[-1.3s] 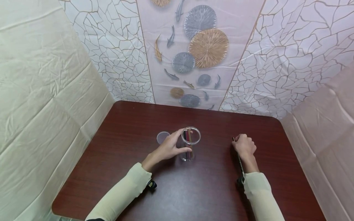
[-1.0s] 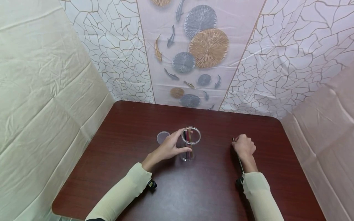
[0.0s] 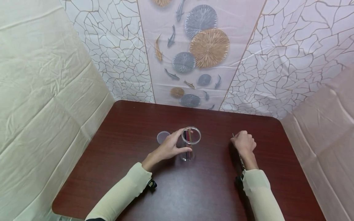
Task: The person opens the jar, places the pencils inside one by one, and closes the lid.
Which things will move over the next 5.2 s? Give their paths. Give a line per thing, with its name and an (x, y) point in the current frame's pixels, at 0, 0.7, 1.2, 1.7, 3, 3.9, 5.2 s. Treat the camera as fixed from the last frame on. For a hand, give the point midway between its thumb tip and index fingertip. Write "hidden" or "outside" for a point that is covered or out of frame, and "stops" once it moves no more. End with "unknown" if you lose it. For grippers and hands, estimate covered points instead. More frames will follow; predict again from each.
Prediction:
black pencil: (238, 152) (235, 143) (231, 136) (227, 128) (212, 117) (204, 114) (194, 130)
right hand: (236, 138) (234, 128) (231, 120) (228, 112) (218, 101) (210, 98) (198, 117)

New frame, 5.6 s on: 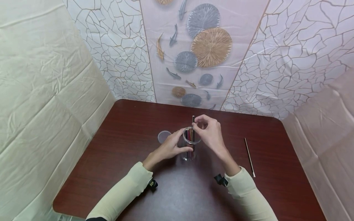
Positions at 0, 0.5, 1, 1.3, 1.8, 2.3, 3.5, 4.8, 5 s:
right hand: (197, 123) (198, 126) (199, 125) (200, 125) (201, 124) (218, 120) (241, 126) (251, 141) (250, 143)

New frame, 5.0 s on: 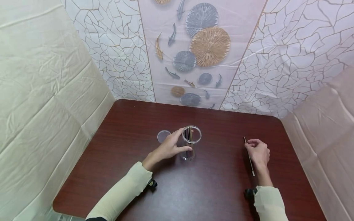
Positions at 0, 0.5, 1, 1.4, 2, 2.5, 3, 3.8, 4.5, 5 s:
black and gold striped pencil: (249, 156) (249, 156) (250, 156) (250, 157) (250, 156) (251, 144) (246, 129) (231, 115) (212, 112) (198, 119)
right hand: (249, 142) (249, 145) (250, 145) (251, 147) (250, 148) (252, 136) (248, 120) (236, 106) (218, 104) (202, 112)

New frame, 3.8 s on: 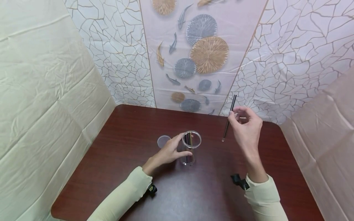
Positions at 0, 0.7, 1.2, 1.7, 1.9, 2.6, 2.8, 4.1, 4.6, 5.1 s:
black and gold striped pencil: (229, 118) (212, 116) (198, 123) (192, 132) (191, 134) (189, 146) hidden hidden hidden hidden
right hand: (234, 111) (217, 109) (202, 117) (196, 126) (195, 128) (196, 129) (195, 129) (192, 131) stops

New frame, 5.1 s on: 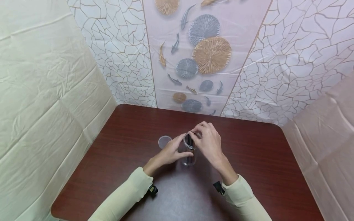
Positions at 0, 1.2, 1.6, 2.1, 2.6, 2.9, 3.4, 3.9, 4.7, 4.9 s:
left hand: (195, 143) (195, 143) (195, 143) (194, 143) (194, 143) (194, 143) (192, 140) (183, 139) (174, 141) (173, 141)
right hand: (194, 132) (195, 134) (194, 133) (193, 131) (193, 125) (192, 127) (194, 135) (196, 143) (195, 146) (195, 146)

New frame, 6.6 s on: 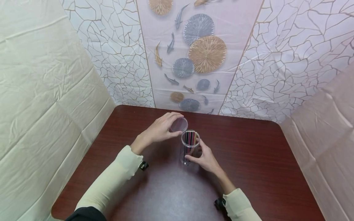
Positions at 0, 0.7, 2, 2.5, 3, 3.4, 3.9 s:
round translucent jar lid: (179, 126) (189, 133) (191, 138) stops
left hand: (186, 125) (196, 132) (197, 139) stops

